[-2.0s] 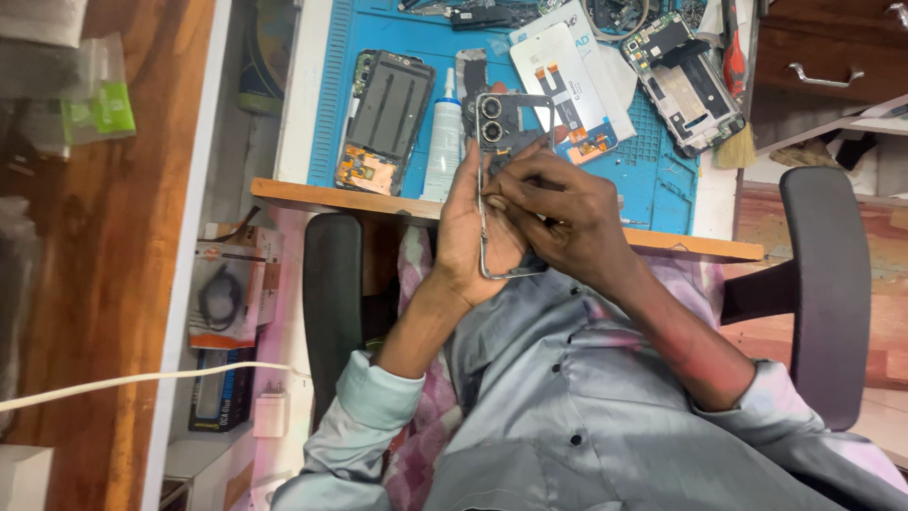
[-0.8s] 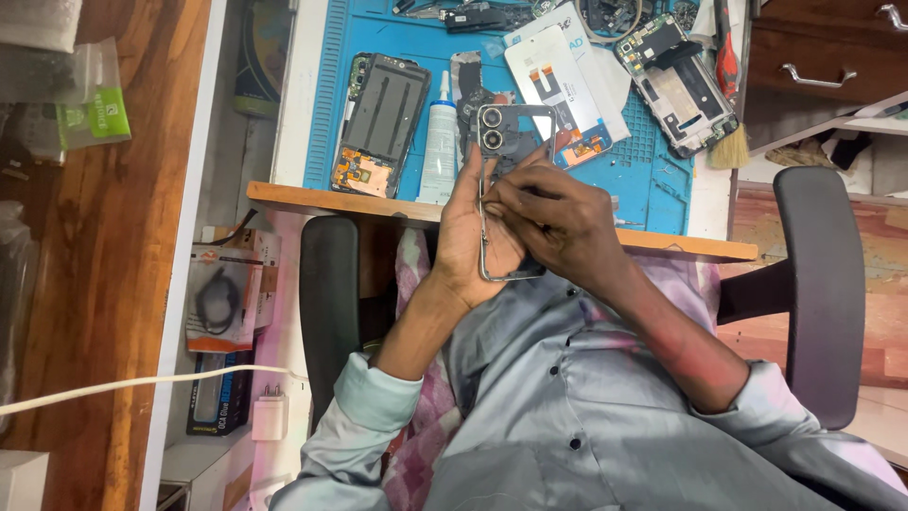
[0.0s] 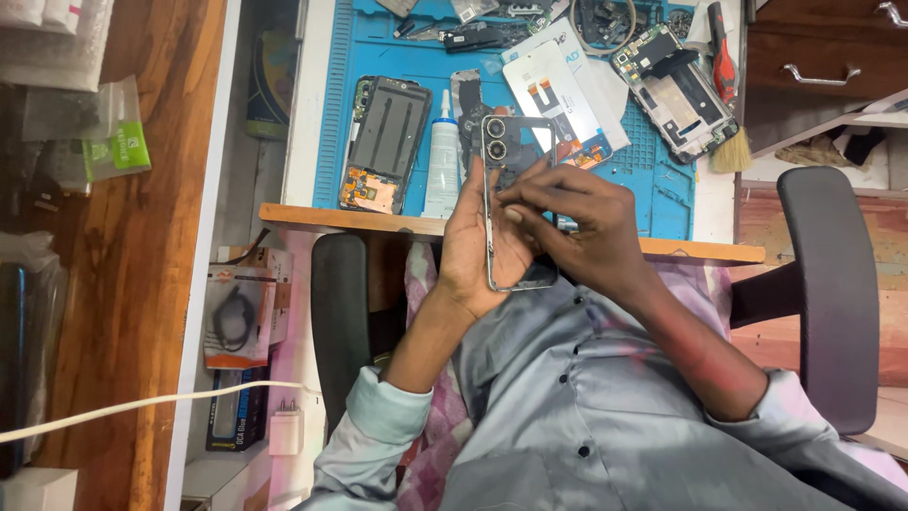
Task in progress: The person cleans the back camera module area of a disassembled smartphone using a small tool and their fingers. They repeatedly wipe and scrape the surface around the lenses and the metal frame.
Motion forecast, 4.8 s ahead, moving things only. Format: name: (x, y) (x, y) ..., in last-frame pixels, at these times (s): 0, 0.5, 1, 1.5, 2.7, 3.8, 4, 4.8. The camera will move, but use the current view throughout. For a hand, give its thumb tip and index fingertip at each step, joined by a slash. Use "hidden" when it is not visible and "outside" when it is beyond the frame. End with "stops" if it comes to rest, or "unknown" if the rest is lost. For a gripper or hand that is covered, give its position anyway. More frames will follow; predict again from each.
smartphone frame with camera lenses: (519, 203) (516, 199) (514, 200) (518, 200) (516, 206) (522, 207) (516, 198) (502, 196)
right hand: (513, 213)/(509, 191) (509, 213)/(502, 192) (505, 220)/(505, 198) (506, 217)/(507, 198) (500, 232)/(500, 210) (508, 227)/(504, 204) (505, 228)/(507, 205) (520, 239)/(508, 228)

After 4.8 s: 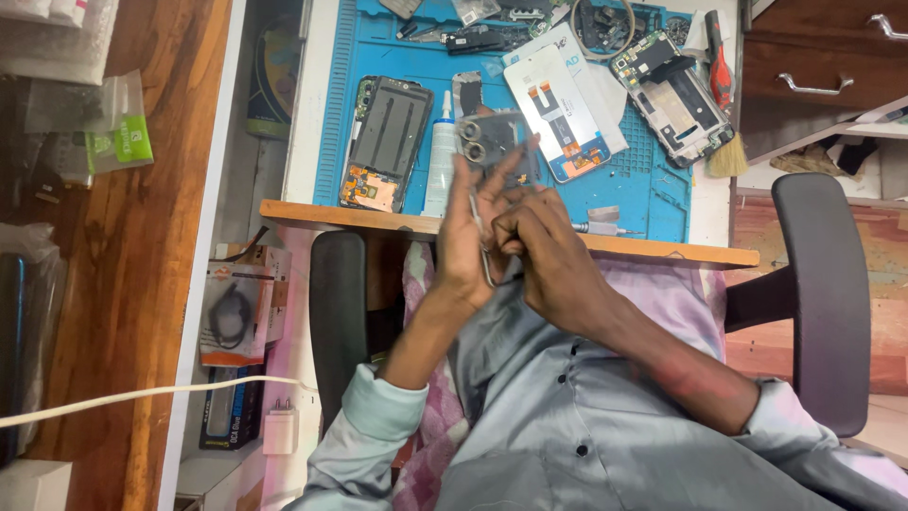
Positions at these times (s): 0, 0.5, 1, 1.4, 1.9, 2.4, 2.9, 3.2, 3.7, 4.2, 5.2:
right hand: (519, 242)/(508, 230) (601, 167)/(589, 166) (490, 270)/(492, 236) (492, 240)/(498, 225) (873, 109)/(821, 126) (550, 200)/(537, 193) (499, 222)/(493, 200) (495, 226)/(492, 206) (493, 239)/(486, 216) (508, 219)/(496, 201) (499, 234)/(490, 214)

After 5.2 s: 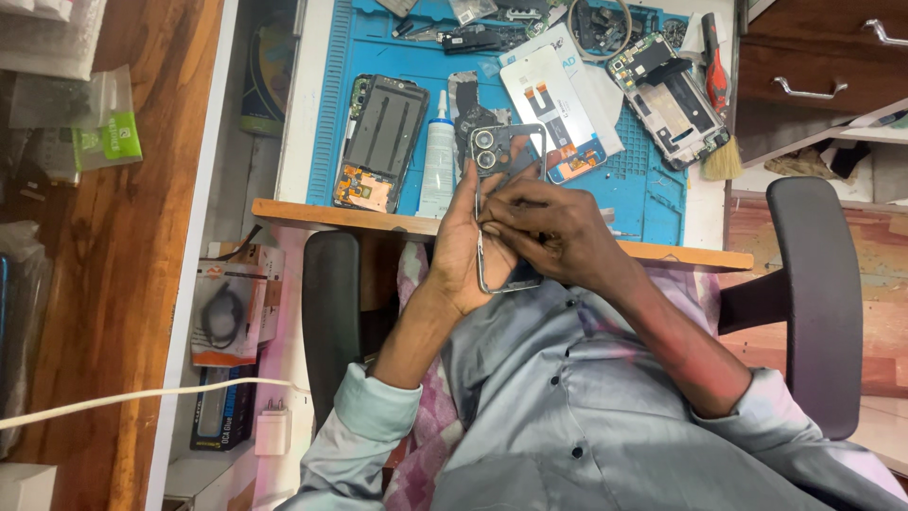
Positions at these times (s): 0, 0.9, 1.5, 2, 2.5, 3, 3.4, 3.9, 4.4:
left hand: (463, 161)/(523, 142) (465, 160)/(524, 142) (467, 162)/(523, 147) (466, 161)/(525, 144) (468, 161)/(538, 164) (468, 165)/(532, 162) (476, 171)/(538, 170) (476, 169)/(538, 162) (474, 170)/(512, 137)
right hand: (497, 233)/(488, 213) (496, 238)/(490, 217) (503, 237)/(497, 218) (500, 237)/(498, 215) (505, 227)/(501, 209) (502, 226)/(501, 200) (498, 236)/(497, 216) (500, 231)/(498, 213) (495, 245)/(491, 226)

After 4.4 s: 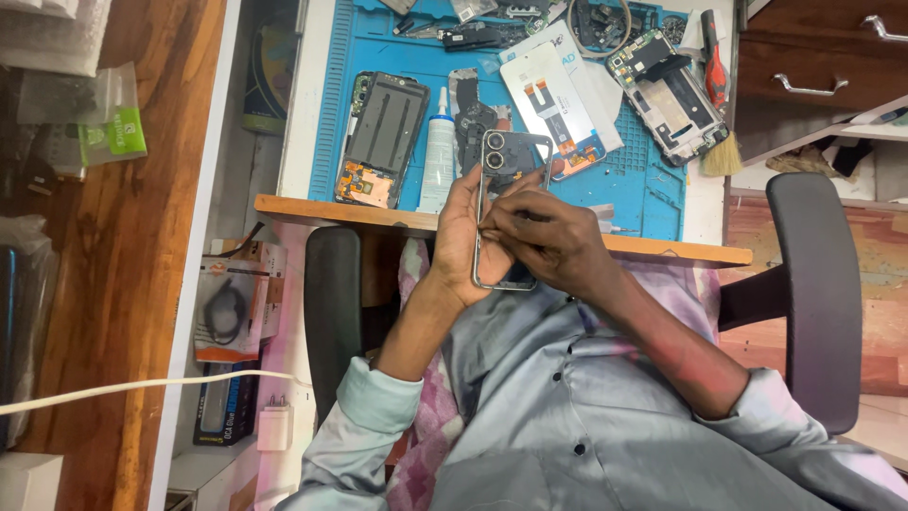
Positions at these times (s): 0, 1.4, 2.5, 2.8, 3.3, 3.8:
left hand: (475, 165)/(513, 132) (477, 159)/(547, 157) (469, 161)/(528, 156) (475, 159)/(532, 146) (465, 152)/(538, 134) (471, 153)/(536, 136)
right hand: (496, 240)/(492, 220) (503, 216)/(505, 197) (508, 215)/(500, 193) (503, 215)/(500, 192) (495, 234)/(492, 211) (501, 220)/(498, 200)

